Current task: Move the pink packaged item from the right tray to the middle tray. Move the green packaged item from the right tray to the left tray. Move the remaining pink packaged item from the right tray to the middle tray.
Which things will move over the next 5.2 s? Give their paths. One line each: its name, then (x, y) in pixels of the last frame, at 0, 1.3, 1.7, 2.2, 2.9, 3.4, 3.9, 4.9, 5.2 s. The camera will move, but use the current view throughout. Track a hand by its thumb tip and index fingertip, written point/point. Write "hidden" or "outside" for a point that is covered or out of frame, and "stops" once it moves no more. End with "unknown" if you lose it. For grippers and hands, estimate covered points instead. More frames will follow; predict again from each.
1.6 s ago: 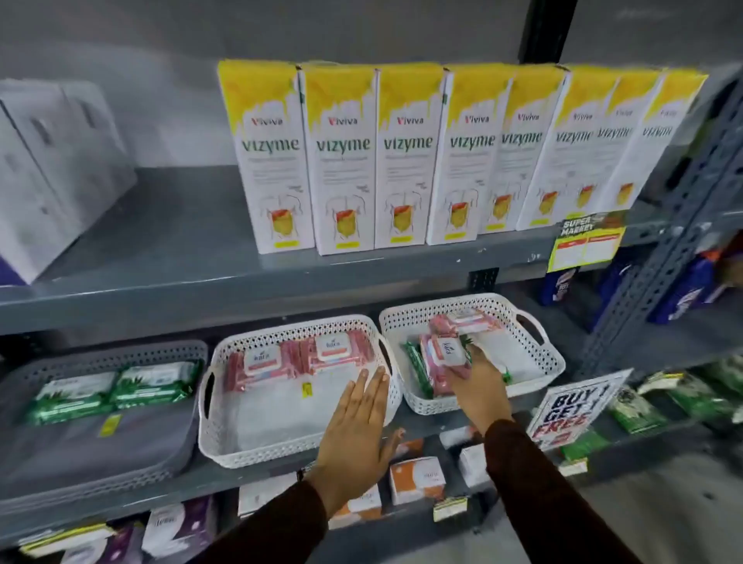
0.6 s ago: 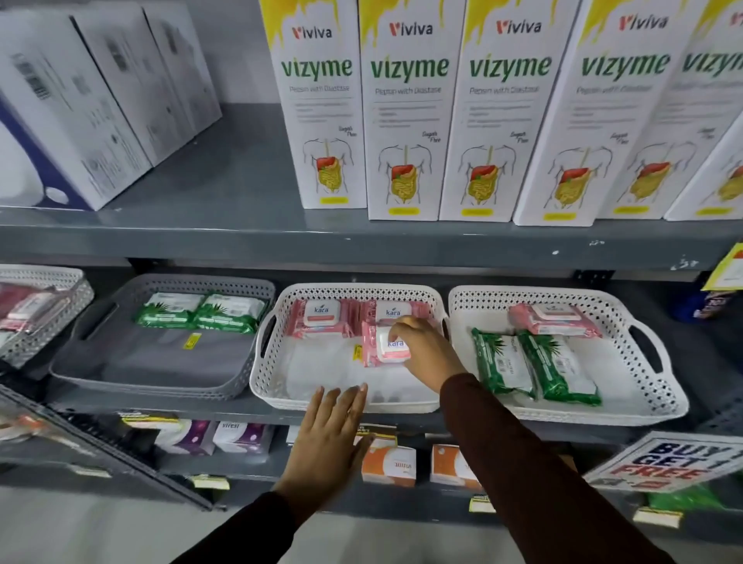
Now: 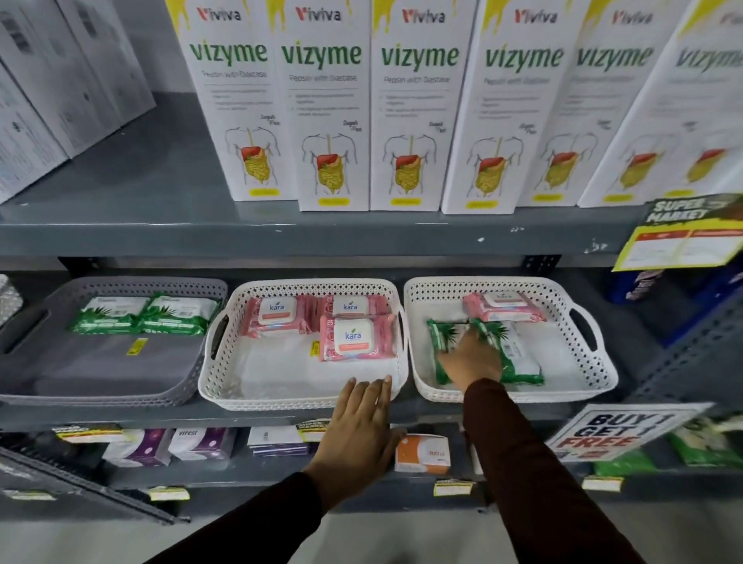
pink Kara wipes pack: (504, 306) (504, 306) (504, 306) (504, 306) (504, 306) (504, 306) (504, 306) (473, 328) (463, 329)
green and white wipes pack: (450, 348) (159, 321) (169, 334) stops
green and white wipes pack: (514, 352) (514, 352) (514, 352) (501, 341) (297, 303) (103, 319) (104, 336) stops
left hand: (402, 428)/(387, 380) (121, 428)/(115, 392) (283, 417)/(281, 372) (394, 414)/(384, 383) (166, 403)/(160, 378) (59, 414)/(71, 391) (151, 398)/(159, 380) (351, 397)/(355, 386) (316, 408)/(319, 380)
right hand: (437, 356)/(469, 337) (150, 349)/(171, 342) (342, 325)/(343, 314) (490, 366)/(524, 340) (275, 333)/(290, 315) (92, 350)/(103, 334) (177, 322)/(173, 315) (466, 348)/(481, 319) (453, 341)/(477, 323)

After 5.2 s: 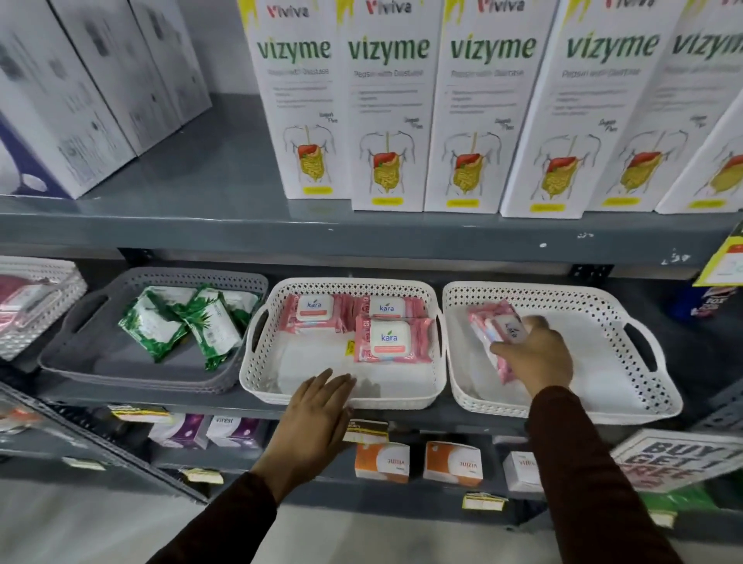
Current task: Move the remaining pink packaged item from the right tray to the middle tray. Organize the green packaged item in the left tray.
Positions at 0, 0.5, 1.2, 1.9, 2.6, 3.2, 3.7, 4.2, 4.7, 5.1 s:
pink Kara wipes pack: (391, 340) (391, 340) (381, 352) stops
pink Kara wipes pack: (502, 336) (296, 326) (300, 336) (309, 341) (317, 348) stops
green and white wipes pack: (214, 327) (214, 327) (214, 327) (214, 327) (214, 327) (193, 346) (195, 337) (201, 339) (203, 339) (194, 338)
green and white wipes pack: (153, 323) (153, 323) (153, 323) (153, 323) (141, 319) (106, 343) (118, 347) (130, 349) (129, 336) (123, 336)
left hand: (348, 407)/(352, 379) (289, 405)/(296, 383) (335, 407)/(336, 386) (285, 318)/(305, 338) (162, 332)/(169, 340) (144, 393)/(162, 385) (87, 345)/(145, 326) (111, 352)/(115, 339) (127, 348)/(142, 312) (137, 303)/(140, 274)
right hand: (491, 349)/(517, 330) (296, 356)/(304, 316) (374, 356)/(362, 333) (320, 367)/(309, 364) (221, 342)/(227, 321) (206, 357)/(186, 334) (213, 357)/(187, 325) (217, 356)/(190, 328) (211, 355)/(190, 329) (175, 305)/(192, 285)

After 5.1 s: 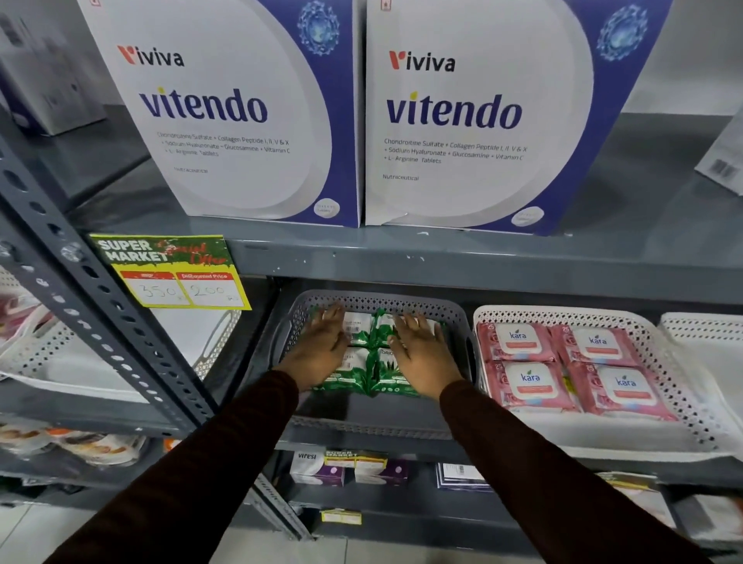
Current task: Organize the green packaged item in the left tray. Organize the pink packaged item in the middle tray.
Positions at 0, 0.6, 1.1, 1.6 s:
left hand: (348, 333)/(342, 300) (360, 336)/(353, 311) (541, 348)/(530, 317) (547, 353)/(528, 320)
right hand: (394, 337)/(397, 313) (392, 337)/(395, 315) (613, 350)/(602, 326) (584, 352)/(577, 323)

